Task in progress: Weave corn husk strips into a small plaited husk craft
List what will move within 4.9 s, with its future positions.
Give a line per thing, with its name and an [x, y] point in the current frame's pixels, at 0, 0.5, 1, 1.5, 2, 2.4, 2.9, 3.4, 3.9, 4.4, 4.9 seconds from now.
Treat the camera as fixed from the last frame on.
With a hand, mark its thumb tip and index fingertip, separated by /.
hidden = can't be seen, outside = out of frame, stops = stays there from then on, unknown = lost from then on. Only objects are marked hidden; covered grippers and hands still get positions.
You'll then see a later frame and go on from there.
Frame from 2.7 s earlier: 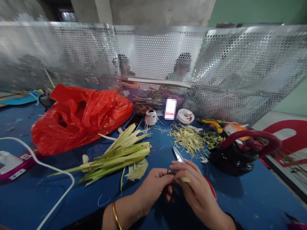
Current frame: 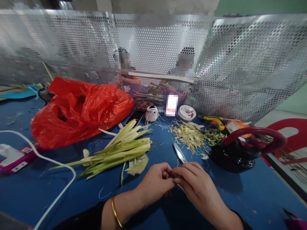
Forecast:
small plaited corn husk craft: [171, 176] [173, 181] [179, 185] [175, 170] [176, 175] [176, 173] [178, 173] [177, 173] [177, 172] [178, 169] [184, 169]
left hand: [178, 183]/[174, 179] [175, 189]/[174, 187] [183, 196]/[181, 194] [176, 164]/[172, 173] [176, 166]/[172, 182] [172, 164]/[171, 177] [171, 166]/[170, 179] [174, 166]/[171, 180] [174, 166]/[173, 178] [175, 167]/[173, 181] [176, 173]/[174, 188]
right hand: [177, 176]/[172, 176] [178, 176]/[178, 182] [180, 169]/[176, 167] [175, 169]/[172, 175] [177, 164]/[172, 170] [183, 163]/[181, 174] [188, 162]/[186, 175] [189, 162]/[188, 174] [181, 165]/[180, 173] [176, 171]/[176, 171] [179, 168]/[177, 172]

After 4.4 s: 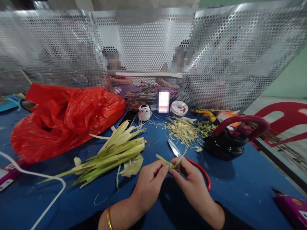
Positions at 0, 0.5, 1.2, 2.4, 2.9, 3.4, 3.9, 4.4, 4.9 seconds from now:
small plaited corn husk craft: [171, 166] [177, 165] [168, 166] [167, 166] [165, 163] [170, 164] [171, 174] [174, 176] [173, 178]
left hand: [167, 164]/[167, 178] [170, 170]/[169, 185] [168, 160]/[164, 172] [173, 166]/[170, 166] [166, 160]/[165, 169] [170, 162]/[173, 167] [178, 175]/[173, 182] [179, 179]/[176, 187] [179, 183]/[173, 194]
right hand: [169, 168]/[169, 168] [172, 165]/[171, 168] [170, 168]/[165, 172] [167, 168]/[170, 175] [169, 169]/[174, 178] [173, 159]/[175, 164] [171, 165]/[174, 174] [172, 164]/[171, 158] [170, 168]/[171, 174]

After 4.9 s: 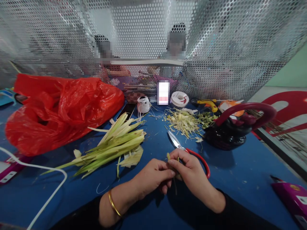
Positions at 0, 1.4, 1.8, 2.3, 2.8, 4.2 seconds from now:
small plaited corn husk craft: [172, 167] [173, 168] [162, 148] [166, 155] stops
left hand: [178, 173]/[172, 182] [178, 169]/[179, 177] [168, 153]/[169, 146] [169, 156]/[173, 163] [169, 156]/[172, 156] [167, 152]/[166, 153]
right hand: [169, 158]/[171, 164] [172, 154]/[174, 158] [173, 162]/[172, 162] [167, 166]/[166, 173] [166, 168]/[166, 176] [170, 158]/[169, 161]

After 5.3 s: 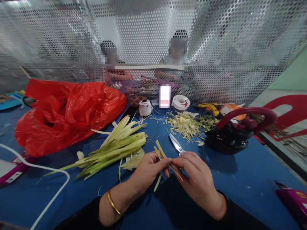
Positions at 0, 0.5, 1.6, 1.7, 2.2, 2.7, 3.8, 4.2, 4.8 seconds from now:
left hand: [173, 157]/[171, 168] [174, 160]/[168, 174] [176, 164]/[172, 168] [177, 165]/[172, 167] [177, 168]/[172, 169] [172, 157]/[172, 154] [172, 159]/[172, 160] [172, 156]/[168, 163] [170, 153]/[169, 164]
right hand: [173, 163]/[172, 164] [172, 162]/[171, 166] [172, 159]/[172, 164] [173, 159]/[174, 165] [173, 160]/[173, 166] [171, 159]/[171, 161] [169, 159]/[169, 163] [172, 159]/[170, 161] [184, 144]/[176, 147]

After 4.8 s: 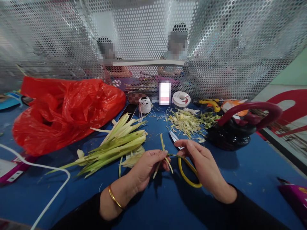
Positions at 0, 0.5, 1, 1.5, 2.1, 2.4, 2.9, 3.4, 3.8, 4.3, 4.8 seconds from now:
small plaited corn husk craft: [167, 155] [168, 156] [173, 152] [168, 155] [170, 157] [170, 157] [168, 159] [168, 160] [169, 161] [170, 156] [170, 158]
left hand: [170, 150]/[169, 161] [169, 149]/[168, 161] [174, 155]/[175, 155] [173, 156]/[169, 156] [172, 154]/[171, 158] [172, 157]/[170, 158] [172, 157]/[167, 161] [171, 159]/[169, 165] [172, 158]/[167, 166] [171, 153]/[171, 159] [168, 155]/[167, 160]
right hand: [185, 141]/[176, 144] [172, 156]/[170, 158] [175, 153]/[174, 155] [171, 160]/[173, 159] [174, 160]/[172, 162] [172, 160]/[170, 159] [170, 161]/[169, 163] [173, 158]/[174, 165] [174, 157]/[176, 166] [173, 154]/[174, 161] [173, 157]/[174, 165]

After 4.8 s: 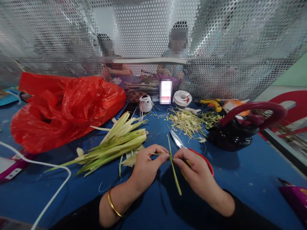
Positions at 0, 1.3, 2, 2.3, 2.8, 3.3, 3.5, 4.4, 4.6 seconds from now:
left hand: [169, 154]/[168, 159] [170, 152]/[168, 159] [173, 158]/[173, 156] [174, 157]/[173, 156] [172, 155]/[171, 155] [174, 157]/[171, 158] [174, 156]/[171, 159] [175, 154]/[173, 160] [177, 157]/[175, 162]
right hand: [175, 157]/[175, 164] [180, 149]/[183, 165] [172, 165]/[175, 178] [171, 167]/[177, 182] [176, 163]/[180, 175] [171, 161]/[171, 166] [173, 164]/[174, 171] [174, 158]/[176, 162] [174, 158]/[176, 165]

